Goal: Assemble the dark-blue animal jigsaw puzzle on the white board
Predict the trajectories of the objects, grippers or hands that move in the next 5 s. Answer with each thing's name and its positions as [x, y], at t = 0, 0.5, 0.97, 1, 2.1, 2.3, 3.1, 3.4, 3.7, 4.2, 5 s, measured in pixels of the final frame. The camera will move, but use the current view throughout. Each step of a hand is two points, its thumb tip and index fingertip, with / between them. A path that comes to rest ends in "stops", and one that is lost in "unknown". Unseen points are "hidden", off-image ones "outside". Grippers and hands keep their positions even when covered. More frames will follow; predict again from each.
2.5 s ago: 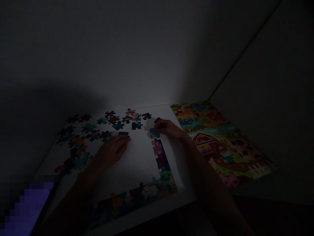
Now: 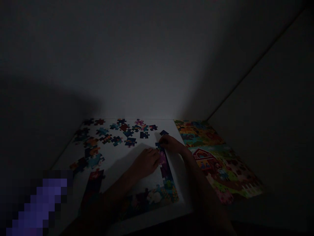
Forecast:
blue edge puzzle piece with pale markings: [130, 142] [130, 142] [130, 142] [130, 142] [130, 142] [130, 142] [132, 143] [132, 140] [131, 141] [137, 141] [138, 140]

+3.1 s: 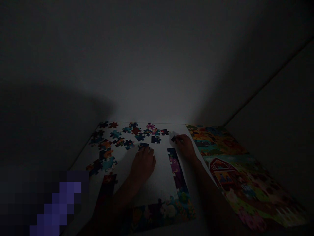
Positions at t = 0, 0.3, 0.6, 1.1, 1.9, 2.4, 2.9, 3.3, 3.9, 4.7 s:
blue edge puzzle piece with pale markings: [144, 146] [143, 144] [143, 144] [148, 144] [149, 144] [147, 146] [146, 145] [148, 144] stops
left hand: [152, 156]/[153, 151] [151, 155]/[152, 148] [151, 154]/[152, 147] [155, 157]/[157, 150] [156, 157]/[158, 151] [153, 155]/[155, 152] [153, 155]/[154, 151] [157, 158]/[158, 149] [158, 159]/[159, 152] [148, 151]/[147, 144]
right hand: [177, 139]/[175, 138] [176, 140]/[173, 138] [176, 141]/[173, 138] [170, 138]/[166, 136] [154, 128]/[153, 127] [165, 133]/[162, 130] [144, 136]/[143, 134] [140, 141]/[142, 136] [167, 133]/[166, 130] [185, 139]/[181, 134]

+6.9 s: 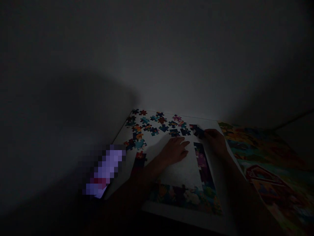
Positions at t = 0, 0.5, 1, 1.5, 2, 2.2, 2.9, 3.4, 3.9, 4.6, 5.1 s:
blue edge puzzle piece with pale markings: [174, 133] [174, 133] [174, 133] [174, 133] [174, 133] [174, 133] [175, 133] [175, 135] [175, 136] [176, 138] [184, 143]
dark blue corner puzzle piece: hidden hidden hidden hidden [158, 131] [180, 129] [195, 131] [198, 132] [200, 132] [204, 136] [201, 145]
light turquoise puzzle piece: [140, 144] [140, 144] [140, 144] [140, 146] [150, 138] stops
left hand: [187, 152]/[189, 142] [194, 161]/[197, 151] [195, 163]/[198, 155] [192, 162]/[197, 153] unknown
right hand: [204, 133]/[205, 132] [205, 134]/[205, 133] [195, 131]/[195, 129] [145, 147]/[137, 148] [165, 135]/[156, 133] [182, 128]/[177, 126] [195, 132]/[192, 130] [193, 132]/[190, 130] [196, 133]/[193, 130] [202, 138]/[197, 136] [200, 150]/[197, 141]

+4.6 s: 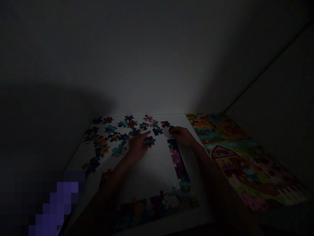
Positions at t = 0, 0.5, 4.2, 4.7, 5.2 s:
blue edge puzzle piece with pale markings: [150, 141] [158, 144] [164, 144] stops
dark blue corner puzzle piece: [174, 133] [172, 143] stops
left hand: [145, 146]/[150, 132] [153, 148]/[161, 139] [156, 144]/[164, 141] [160, 146]/[168, 145] [140, 134]/[148, 136]
right hand: [173, 135]/[169, 134] [173, 148]/[170, 138] unknown

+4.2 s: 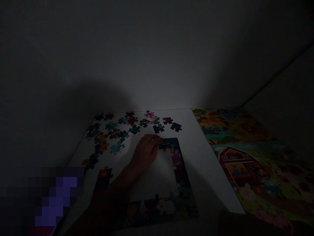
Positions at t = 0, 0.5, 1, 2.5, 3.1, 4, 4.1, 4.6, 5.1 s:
dark puzzle piece with yellow-green markings: [144, 123] [144, 123] hidden [143, 137] [146, 142] [146, 147] [146, 147] [150, 144] [154, 142]
left hand: [154, 144]/[163, 140] [157, 146]/[166, 144] [131, 135]/[140, 136] [138, 153]/[154, 140] [145, 145]/[151, 140] [147, 154]/[150, 143] [148, 154]/[150, 143] [153, 151]/[153, 142] [157, 147]/[156, 140]

